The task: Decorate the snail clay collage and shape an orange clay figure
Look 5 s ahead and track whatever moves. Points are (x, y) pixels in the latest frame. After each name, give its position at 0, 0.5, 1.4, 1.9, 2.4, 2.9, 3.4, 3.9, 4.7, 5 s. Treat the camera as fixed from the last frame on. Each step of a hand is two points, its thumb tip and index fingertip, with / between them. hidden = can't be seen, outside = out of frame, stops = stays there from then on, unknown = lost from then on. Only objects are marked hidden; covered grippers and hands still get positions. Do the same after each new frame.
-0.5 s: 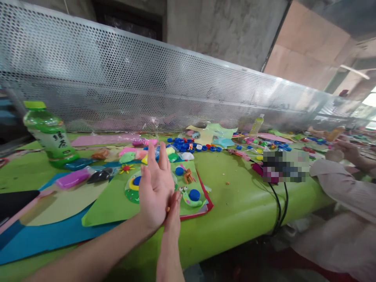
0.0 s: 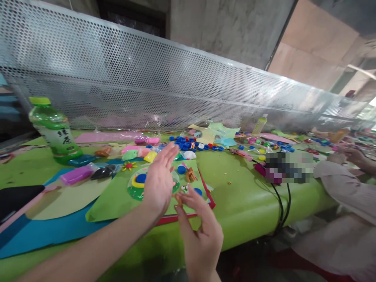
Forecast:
orange clay figure: (191, 175) (191, 175) (191, 175) (191, 175) (190, 173) (189, 166) (194, 170) (194, 171) (196, 165) (197, 165)
small orange clay piece: (179, 201) (207, 187) (207, 186) (208, 169) (204, 170) (203, 169) (200, 172) (200, 173) (202, 172) (203, 170)
left hand: (161, 154)/(174, 145) (203, 188)/(211, 185) (205, 186)/(206, 184) (188, 163)/(190, 159) (185, 165)/(196, 164) (189, 159)/(189, 161) (193, 164)/(192, 165) (193, 165)/(193, 165) (200, 171)/(201, 168) (199, 170)/(201, 167)
right hand: (182, 206)/(185, 191) (206, 192)/(220, 171) (203, 191)/(214, 173) (208, 173)/(206, 170) (205, 174)/(202, 172) stops

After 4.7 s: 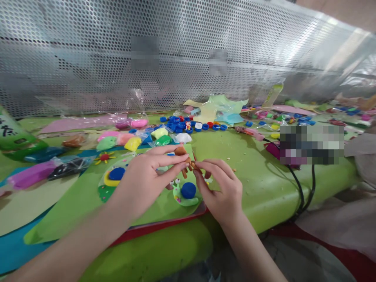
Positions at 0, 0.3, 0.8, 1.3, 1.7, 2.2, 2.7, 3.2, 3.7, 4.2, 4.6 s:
orange clay figure: (183, 156) (184, 155) (186, 153) (187, 154) (189, 156) (190, 155) (191, 157) (193, 160) (191, 156) (195, 159) (197, 156)
left hand: (187, 164)/(191, 159) (186, 163)/(190, 157) (183, 165)/(191, 156) (187, 167)/(193, 157) (187, 171)/(195, 162) (183, 170)/(195, 159) (184, 172)/(199, 163) (192, 169)/(207, 165) (187, 170)/(203, 161) (183, 169)/(201, 163) (177, 157)/(182, 147)
right hand: (200, 170)/(194, 166) (197, 171)/(193, 165) (198, 170)/(196, 164) (201, 171)/(202, 167) (199, 173)/(200, 170) (198, 172)/(201, 169) (201, 172)/(203, 169) (199, 174)/(202, 168) (200, 174)/(202, 167) (211, 159)/(197, 153) (202, 157)/(194, 147)

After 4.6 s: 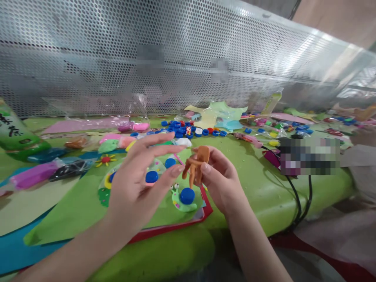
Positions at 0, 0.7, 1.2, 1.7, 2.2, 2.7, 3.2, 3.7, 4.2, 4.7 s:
orange clay figure: (197, 164) (177, 144) (182, 151) (183, 152) (183, 151) (184, 153) (185, 154) (187, 149) (186, 152) (189, 152)
left hand: (179, 164)/(183, 154) (165, 157)/(162, 156) (169, 163)/(165, 161) (165, 168)/(167, 163) (160, 165)/(160, 164) (168, 167)/(176, 142) (170, 161)/(173, 146) (176, 168)/(166, 151) (183, 168)/(170, 145) (181, 168)/(171, 134)
right hand: (202, 165)/(195, 154) (176, 154)/(181, 136) (178, 162)/(179, 148) (179, 162)/(179, 147) (179, 160)/(180, 145) (187, 159)/(182, 138) (188, 160)/(181, 138) (187, 157)/(186, 138) (187, 158)/(186, 145) (197, 154)/(191, 134)

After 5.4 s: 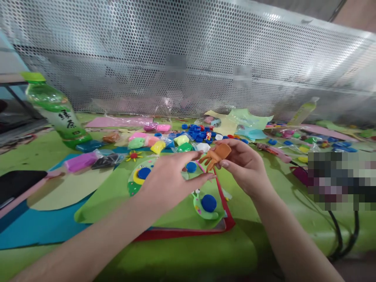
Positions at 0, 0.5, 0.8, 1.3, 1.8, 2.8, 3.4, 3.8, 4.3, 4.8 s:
orange clay figure: (216, 155) (219, 152) (219, 155) (218, 156) (220, 156) (220, 156) (217, 160) (217, 167) (217, 165) (203, 151)
left hand: (213, 174)/(205, 156) (211, 174)/(206, 180) (212, 174)/(210, 180) (213, 174)/(212, 177) (209, 169)/(211, 173) (202, 167)/(207, 176) (201, 164)/(214, 147) (205, 176)/(218, 163) (205, 174)/(217, 168) (193, 158)/(203, 155)
right hand: (219, 163)/(222, 145) (221, 160)/(225, 142) (219, 164)/(225, 144) (218, 166)/(223, 147) (219, 164)/(225, 146) (221, 164)/(227, 144) (225, 163)/(214, 146) (227, 169)/(213, 152) (226, 166)/(212, 153) (218, 162)/(216, 152)

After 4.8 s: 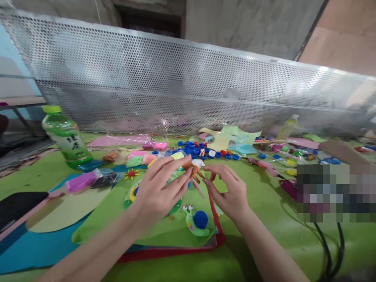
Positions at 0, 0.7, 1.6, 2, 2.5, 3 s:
orange clay figure: (193, 170) (198, 176) stops
right hand: (206, 180)/(204, 171) (203, 180)/(202, 181) (198, 184)/(201, 170) (198, 183)/(200, 170) (202, 179)/(202, 183) (202, 182)/(204, 188)

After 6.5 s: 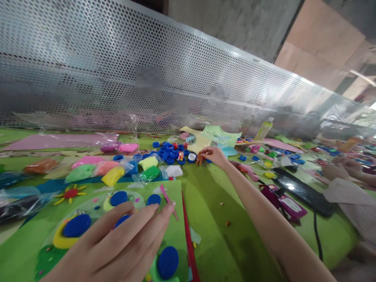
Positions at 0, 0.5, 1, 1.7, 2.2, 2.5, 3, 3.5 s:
right hand: (200, 155)/(199, 152) (199, 155)/(198, 151) (199, 162)/(196, 161) (201, 162)/(198, 159) (200, 162)/(199, 160) (200, 161)/(199, 158) (201, 161)/(198, 159) (201, 157)/(201, 155)

